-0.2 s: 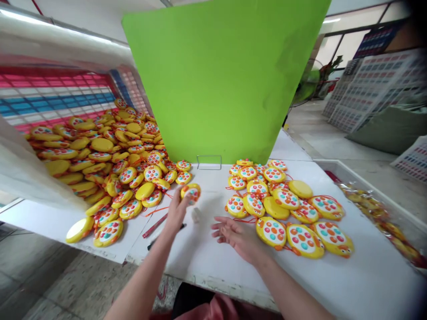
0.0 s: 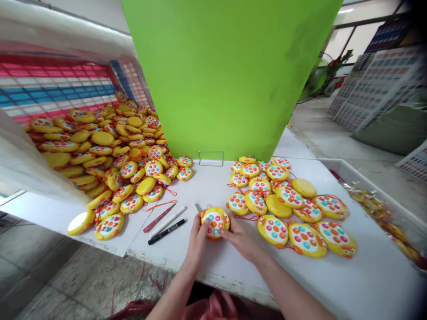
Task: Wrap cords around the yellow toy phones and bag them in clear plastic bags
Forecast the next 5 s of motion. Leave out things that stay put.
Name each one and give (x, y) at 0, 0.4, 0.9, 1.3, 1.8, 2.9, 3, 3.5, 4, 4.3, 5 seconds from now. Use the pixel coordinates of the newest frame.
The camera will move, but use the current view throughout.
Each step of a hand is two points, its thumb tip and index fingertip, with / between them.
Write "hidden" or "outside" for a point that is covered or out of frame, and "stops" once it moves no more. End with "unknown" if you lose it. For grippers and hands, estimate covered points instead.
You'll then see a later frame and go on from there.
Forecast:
yellow toy phone: (215, 222) (213, 226) (215, 232) (215, 233) (213, 235) (217, 240) (217, 240) (217, 240) (216, 240) (210, 235) (209, 229)
left hand: (206, 217)/(207, 212) (213, 230)/(205, 213) (226, 244)/(210, 214) (224, 242)/(210, 215) (213, 231)/(211, 220) (224, 243)/(216, 223) (224, 243)/(216, 223) (225, 243)/(217, 223) (225, 241)/(218, 223) (214, 232)/(208, 218) (207, 228)/(206, 216)
right hand: (220, 229)/(216, 215) (223, 222)/(219, 214) (222, 227)/(218, 218) (221, 227)/(217, 219) (220, 229)/(215, 221) (223, 226)/(218, 230) (223, 226)/(218, 230) (223, 224)/(220, 231) (223, 224)/(219, 230) (219, 232)/(214, 220) (222, 225)/(219, 212)

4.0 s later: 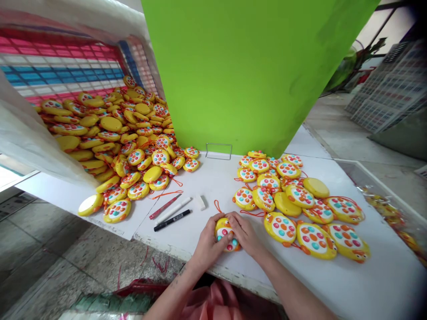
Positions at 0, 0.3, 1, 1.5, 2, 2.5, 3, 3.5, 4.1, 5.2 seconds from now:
yellow toy phone: (228, 234) (222, 228) (222, 222) (295, 196) stops
yellow toy phone: (117, 211) (117, 211) (117, 211) (117, 211) (117, 211) (117, 208) (185, 209) (223, 227) (214, 225) (217, 227)
left hand: (230, 234)/(224, 216) (221, 225)/(214, 210) (213, 220)/(212, 209) (221, 224)/(221, 216) (219, 225)/(221, 221) (134, 204)/(117, 198) (193, 215)/(188, 198) (216, 227)/(210, 208) (213, 227)/(207, 207) (220, 233)/(213, 211)
right hand: (230, 218)/(225, 223) (226, 225)/(220, 213) (229, 218)/(226, 205) (264, 199)/(258, 193) (233, 216)/(228, 211) (231, 217)/(226, 214) (229, 223)/(221, 215) (229, 219)/(224, 207) (226, 226)/(221, 212) (225, 226)/(219, 213)

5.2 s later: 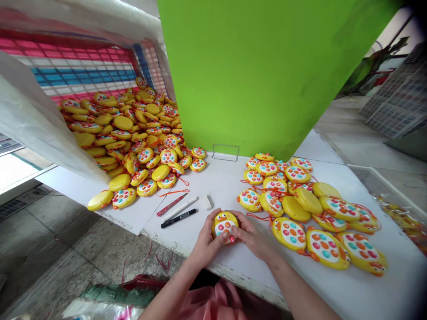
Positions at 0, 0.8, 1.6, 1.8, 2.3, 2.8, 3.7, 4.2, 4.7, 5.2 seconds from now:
yellow toy phone: (225, 227) (225, 228) (226, 228) (225, 228) (227, 228) (227, 227) (227, 230) (260, 188) stops
left hand: (226, 233)/(220, 211) (227, 234)/(221, 212) (228, 236)/(221, 212) (226, 233)/(220, 211) (235, 244)/(220, 210) (226, 231)/(220, 210) (222, 228)/(217, 207) (226, 230)/(221, 210) (140, 200)/(136, 189) (117, 192)/(104, 192)
right hand: (232, 227)/(226, 213) (230, 226)/(225, 216) (230, 226)/(224, 216) (230, 225)/(225, 216) (231, 225)/(229, 217) (231, 226)/(226, 215) (230, 228)/(225, 216) (263, 202)/(250, 195) (229, 225)/(224, 220) (228, 224)/(224, 220)

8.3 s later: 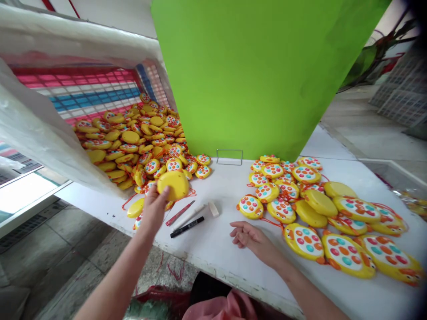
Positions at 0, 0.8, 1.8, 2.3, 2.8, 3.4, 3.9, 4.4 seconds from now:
yellow toy phone: (173, 185) (239, 229) (238, 234) stops
left hand: (169, 187)/(167, 181) (242, 239)/(231, 211) (242, 242)/(230, 216) (235, 234)/(229, 216) (251, 253)/(229, 214) (236, 235)/(231, 218) (246, 247)/(232, 218) (245, 244)/(232, 219)
right hand: (238, 233)/(231, 226) (237, 243)/(239, 211) (240, 231)/(236, 219) stops

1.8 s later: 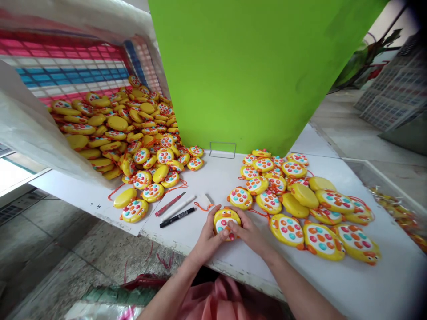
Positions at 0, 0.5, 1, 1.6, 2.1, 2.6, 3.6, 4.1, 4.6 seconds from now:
left hand: (231, 231)/(220, 206) (224, 224)/(219, 206) (238, 241)/(219, 205) (225, 224)/(221, 209) (234, 235)/(222, 209) (233, 233)/(222, 209) (233, 232)/(222, 210) (237, 241)/(222, 207) (225, 224)/(222, 213)

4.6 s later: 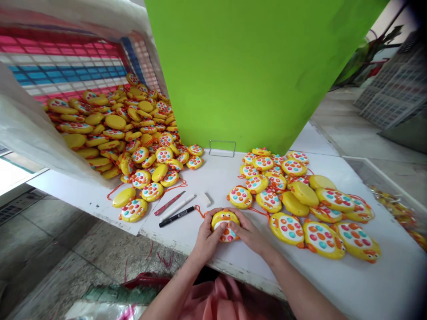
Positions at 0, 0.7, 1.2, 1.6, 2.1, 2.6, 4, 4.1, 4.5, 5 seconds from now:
left hand: (225, 223)/(222, 212) (221, 220)/(221, 211) (221, 221)/(221, 211) (222, 220)/(221, 211) (222, 220)/(221, 211) (223, 221)/(222, 210) (228, 226)/(220, 209) (231, 231)/(220, 208) (236, 240)/(220, 206) (222, 217)/(222, 215)

